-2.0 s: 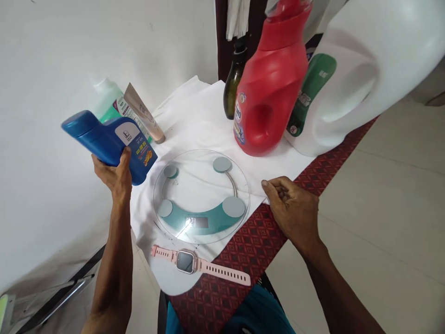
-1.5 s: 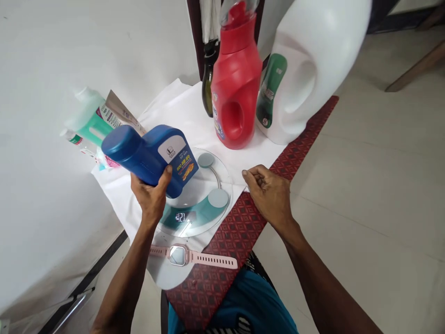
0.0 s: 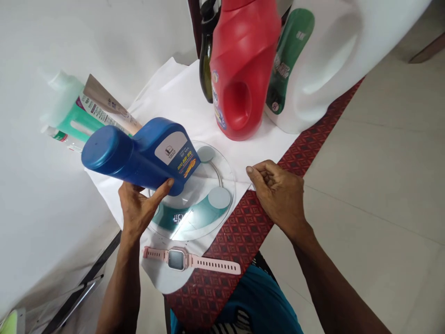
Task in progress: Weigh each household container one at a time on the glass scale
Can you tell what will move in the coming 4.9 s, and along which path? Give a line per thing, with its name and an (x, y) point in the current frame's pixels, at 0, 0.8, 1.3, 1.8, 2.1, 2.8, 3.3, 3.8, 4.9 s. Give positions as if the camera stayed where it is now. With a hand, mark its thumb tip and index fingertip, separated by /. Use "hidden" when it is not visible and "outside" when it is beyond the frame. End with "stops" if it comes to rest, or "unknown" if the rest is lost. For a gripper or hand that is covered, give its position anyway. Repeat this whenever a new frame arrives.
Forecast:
blue plastic bottle: (149, 158) (167, 85) (180, 74) (182, 78) stops
translucent jug of green liquid: (73, 116) (73, 116) (73, 116) (73, 116) (73, 116) (73, 116) (73, 127) (66, 126) hidden
left hand: (172, 179)/(154, 177) (178, 99)/(160, 98) (193, 93)/(174, 93) (193, 101)/(168, 91) (111, 142)/(73, 138) (108, 155)/(90, 157) (108, 144)/(101, 148) (94, 136)/(94, 146) (101, 179)/(107, 189)
right hand: (247, 167)/(252, 179) (252, 165)/(255, 179) (249, 166)/(254, 180) (247, 167)/(253, 182) (245, 168)/(251, 181) (239, 173)/(249, 179) (240, 172)/(249, 180) (240, 168)/(249, 180) (245, 169)/(252, 181)

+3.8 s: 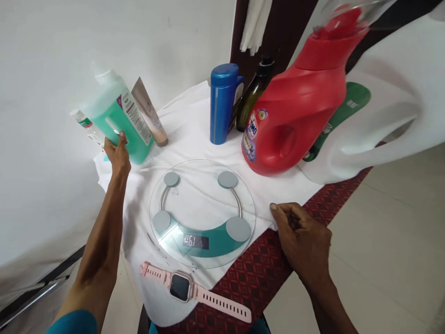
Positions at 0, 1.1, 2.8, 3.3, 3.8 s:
translucent jug of green liquid: (118, 119) hidden hidden (230, 107) (264, 83)
left hand: (122, 130)/(119, 140) (159, 188)/(147, 195) unknown
right hand: (271, 204)/(273, 217) (275, 206)/(279, 220) (227, 158)/(229, 165) (223, 155)/(224, 166) (237, 152)/(232, 167)

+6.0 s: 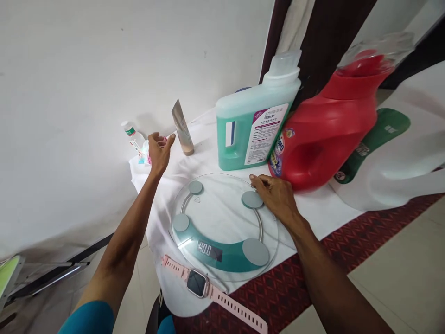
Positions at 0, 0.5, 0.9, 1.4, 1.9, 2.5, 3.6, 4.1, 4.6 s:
beige conditioner tube: (183, 128) (182, 125) (197, 142) (217, 166) (218, 166) (208, 156) hidden (234, 86) (234, 86)
left hand: (175, 133)/(161, 133) (185, 123)/(181, 126) (213, 149)/(200, 150) (241, 185)/(223, 181) (214, 201)/(204, 171) (222, 191)/(214, 188) unknown

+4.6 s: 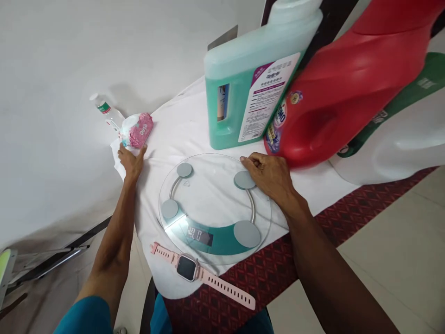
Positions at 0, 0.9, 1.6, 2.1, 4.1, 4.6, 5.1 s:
pink and white wipes pack: (136, 131) (142, 138) (143, 140) (207, 187) (401, 179) (358, 189) (332, 188)
left hand: (145, 149)/(122, 143) (142, 153)/(141, 153) (142, 143)/(131, 142) (200, 200)/(178, 171) (393, 189)/(353, 142) (357, 193)/(357, 156) (282, 186)/(276, 158)

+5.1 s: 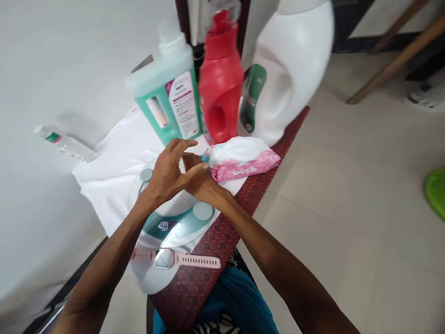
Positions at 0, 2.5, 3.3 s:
small clear water bottle: (68, 145) (69, 149) (143, 172)
left hand: (205, 164)/(199, 146) (85, 144)/(78, 151) (165, 182)/(153, 170)

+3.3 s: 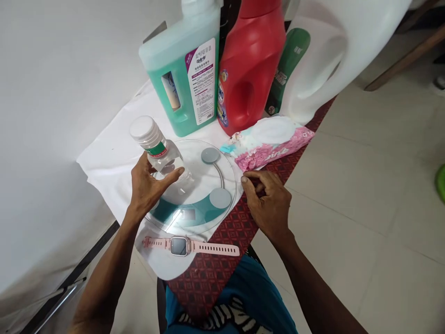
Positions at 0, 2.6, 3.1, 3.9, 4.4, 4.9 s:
small clear water bottle: (164, 156) (91, 129) (90, 124) stops
left hand: (183, 168)/(168, 156) (114, 139)/(91, 143) (123, 124)/(88, 117) (184, 111)/(177, 110) (173, 93)/(167, 105) (175, 65)/(161, 91)

